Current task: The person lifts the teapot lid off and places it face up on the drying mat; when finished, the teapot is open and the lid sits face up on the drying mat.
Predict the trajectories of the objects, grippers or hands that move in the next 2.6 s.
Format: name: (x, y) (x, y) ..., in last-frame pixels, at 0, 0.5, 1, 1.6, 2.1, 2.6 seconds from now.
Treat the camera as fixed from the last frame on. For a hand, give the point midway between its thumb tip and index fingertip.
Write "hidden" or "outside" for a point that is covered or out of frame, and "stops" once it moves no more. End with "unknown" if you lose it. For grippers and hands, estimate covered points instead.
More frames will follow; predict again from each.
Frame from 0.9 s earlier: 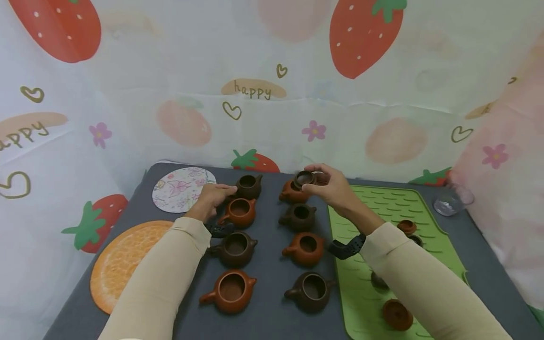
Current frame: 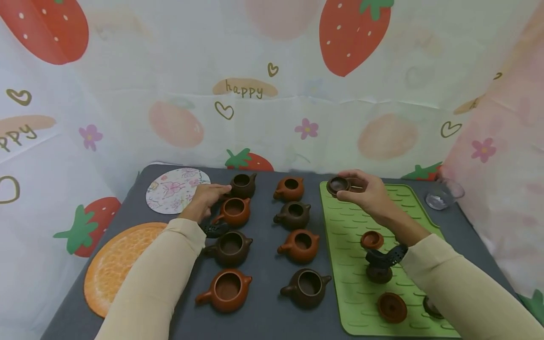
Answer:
small dark brown teapot lid: (337, 185) (350, 191) (360, 197) (364, 205) (364, 212) (364, 213)
right hand: (329, 184) (340, 189) (349, 193) (353, 201) (352, 206) (351, 207)

